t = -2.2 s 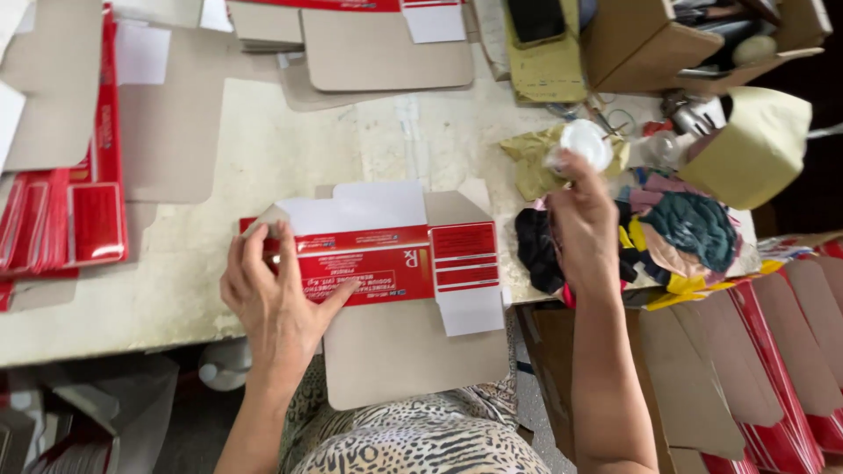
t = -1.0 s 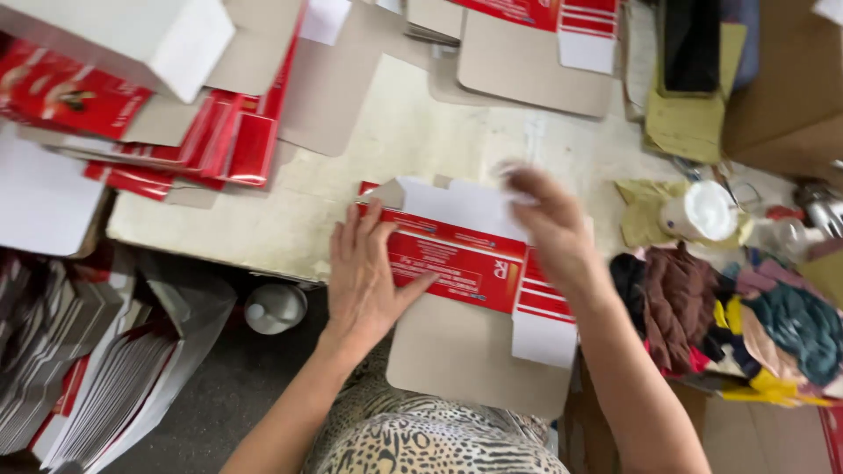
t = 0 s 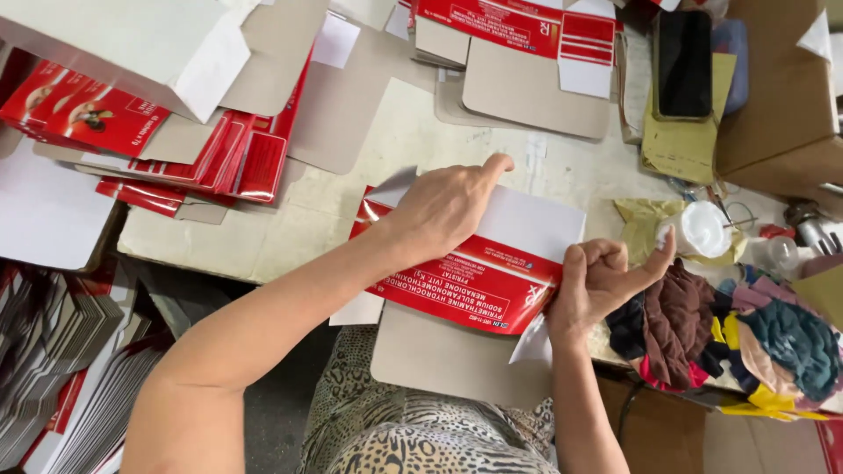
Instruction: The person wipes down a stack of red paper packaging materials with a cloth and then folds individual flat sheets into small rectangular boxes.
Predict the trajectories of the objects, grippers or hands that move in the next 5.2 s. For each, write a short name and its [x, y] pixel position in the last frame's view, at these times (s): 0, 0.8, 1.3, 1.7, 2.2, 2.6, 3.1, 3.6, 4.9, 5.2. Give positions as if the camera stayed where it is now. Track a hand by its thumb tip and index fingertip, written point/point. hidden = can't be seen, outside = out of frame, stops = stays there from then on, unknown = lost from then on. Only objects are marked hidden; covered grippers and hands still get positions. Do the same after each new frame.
red and white printed carton: [461, 287] [526, 336] [476, 326] [479, 262] [485, 285] [483, 283] [482, 279] [483, 279] hidden [381, 224]
red and white printed carton: [520, 46] [520, 46] [520, 46] [520, 46] [520, 46] [516, 35] [495, 103] [497, 104] [466, 275] [509, 287]
left hand: [478, 187]/[494, 163] [540, 341]/[517, 335] [489, 281]/[474, 280] [479, 215]/[475, 184] [486, 243]/[485, 216] [486, 245]/[483, 217] [485, 242]/[483, 214] [481, 243]/[481, 214] [379, 191]/[409, 181] [440, 233]/[441, 232]
right hand: [571, 245]/[661, 241] [547, 254]/[548, 173] [599, 266]/[644, 215] [558, 209]/[593, 166] [495, 119]/[527, 27] [511, 94]/[501, 49] [544, 144]/[613, 75] [562, 137]/[633, 75] [587, 212]/[639, 161] [634, 237]/[684, 206]

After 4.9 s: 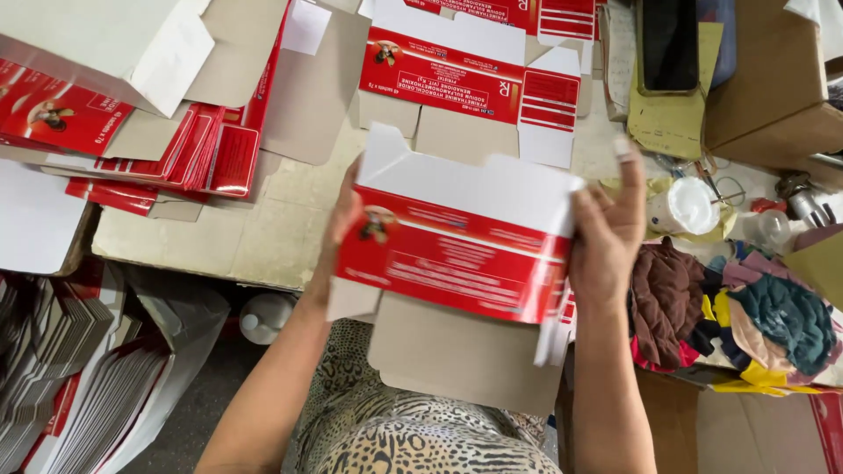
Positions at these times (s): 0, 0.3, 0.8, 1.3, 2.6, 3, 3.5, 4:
red and white printed carton: [454, 270] [501, 279] [455, 277] [478, 279] [478, 279] [459, 278] [455, 295] [483, 320]
left hand: [356, 190]/[386, 178] [422, 230]/[423, 228] [370, 205]/[362, 157] [445, 279]/[391, 201] [440, 277]/[393, 217] [434, 276]/[383, 239] [436, 224]/[470, 167] [504, 292]/[478, 274]
right hand: [569, 200]/[620, 146] [618, 224]/[667, 190] [522, 252]/[584, 198] [578, 237]/[630, 193] [610, 235]/[597, 227] [431, 219]/[385, 187] [546, 263]/[615, 225] [538, 290]/[563, 212]

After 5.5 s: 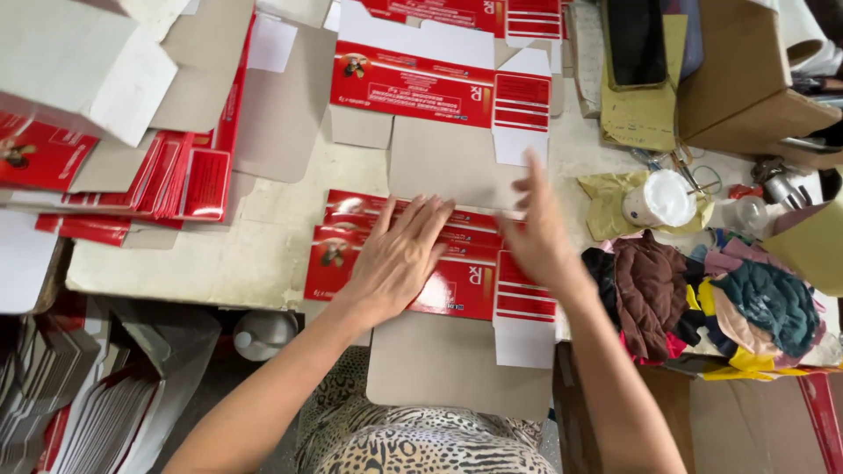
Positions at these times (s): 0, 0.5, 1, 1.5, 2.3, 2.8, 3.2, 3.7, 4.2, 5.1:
red and white printed carton: [441, 292] [433, 299] [314, 261] stops
red and white printed carton: [445, 103] [454, 95] [516, 190] [432, 256] [474, 309] [430, 290] [444, 283] [457, 290] [458, 287] [446, 287]
left hand: [439, 245]/[448, 198] [458, 259]/[445, 206] [348, 202]/[366, 165] [274, 200]/[346, 173] [391, 244]/[397, 229] [309, 215]/[333, 211] [399, 263]/[351, 198] [422, 290]/[366, 214] [421, 293]/[370, 219] [412, 284]/[359, 251]
right hand: [505, 203]/[539, 147] [550, 106]/[625, 51] [618, 274]/[713, 229] [561, 299]/[636, 234] [605, 208]/[646, 171] [510, 263]/[571, 203] [493, 266]/[559, 204] [583, 233]/[609, 191] [659, 238]/[671, 203] [513, 222]/[494, 201]

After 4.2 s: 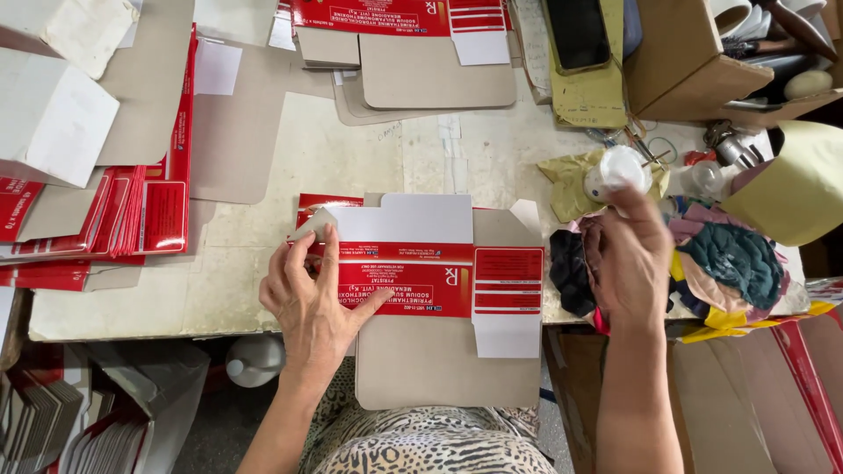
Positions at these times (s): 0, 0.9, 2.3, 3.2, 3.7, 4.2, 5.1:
red and white printed carton: [428, 290] [412, 292] [409, 329] [440, 329] [404, 297] [391, 289] [407, 393]
red and white printed carton: [415, 29] [415, 29] [415, 29] [415, 29] [415, 29] [415, 29] [404, 250]
left hand: [391, 300]/[330, 233] [382, 292]/[323, 266] [413, 250]/[409, 229] [450, 295]/[432, 294] [377, 247]/[384, 208] [409, 252]/[383, 195] [359, 263]/[356, 247]
right hand: [613, 218]/[619, 184] [468, 219]/[446, 201] [469, 323]/[479, 209] [497, 261]/[479, 178] [471, 221]/[476, 170] [359, 108]/[370, 20] [417, 256]/[434, 174]

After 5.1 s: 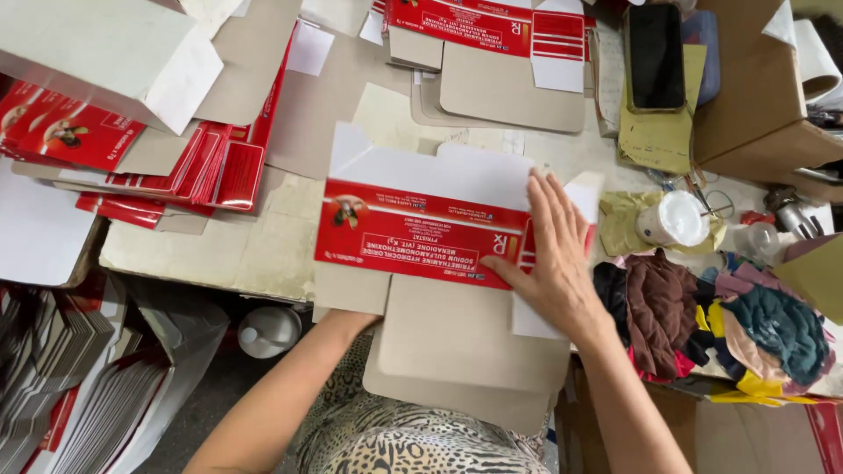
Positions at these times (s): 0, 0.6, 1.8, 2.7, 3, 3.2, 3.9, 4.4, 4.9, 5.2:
red and white printed carton: [454, 257] [451, 276] [449, 303] [487, 301] [485, 300] [485, 302] [474, 298] [466, 288] [460, 299] [459, 337]
left hand: [414, 262]/[411, 246] [307, 187]/[370, 176] [359, 237]/[363, 192] [443, 295]/[409, 218] [441, 297]/[415, 219] [439, 298]/[412, 220] [433, 286]/[393, 237] [429, 285]/[386, 244] [454, 216]/[487, 165] [487, 228]/[490, 212]
right hand: [481, 267]/[520, 191] [509, 227]/[553, 154] [532, 273]/[595, 221] [706, 266]/[718, 219] [681, 262]/[690, 226] [629, 258]/[617, 233] [614, 234]/[617, 220] [454, 236]/[408, 223] [561, 256]/[633, 227] [570, 288]/[640, 235]

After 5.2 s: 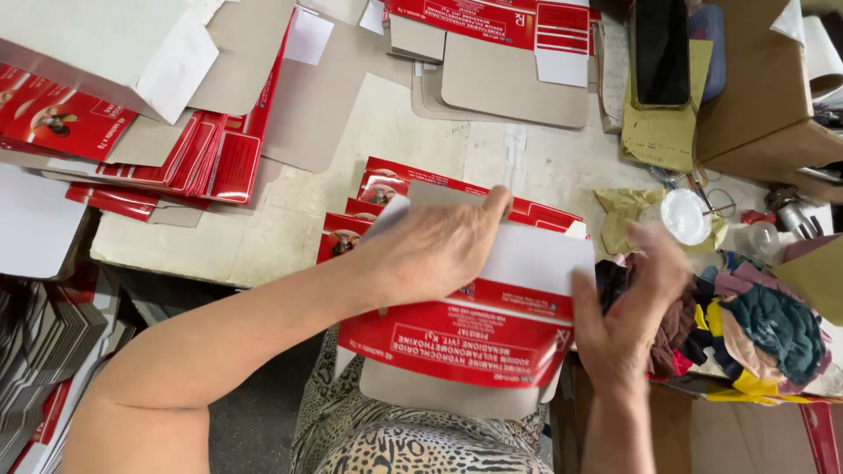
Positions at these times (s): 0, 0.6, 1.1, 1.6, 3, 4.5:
red and white printed carton: [454, 329] [499, 342] [518, 348] [475, 331] [438, 287] [352, 256]
red and white printed carton: [494, 33] [494, 33] [494, 33] [494, 33] [484, 147] [511, 322]
left hand: [483, 219]/[487, 203] [519, 344]/[497, 345] [553, 339]/[525, 325] [492, 310]/[480, 300] [456, 257]/[445, 196] [442, 232]/[431, 244]
right hand: [567, 281]/[639, 228] [518, 262]/[509, 155] [524, 267]/[499, 170] [625, 274]/[623, 203] [477, 200]/[433, 147] [650, 266]/[682, 239]

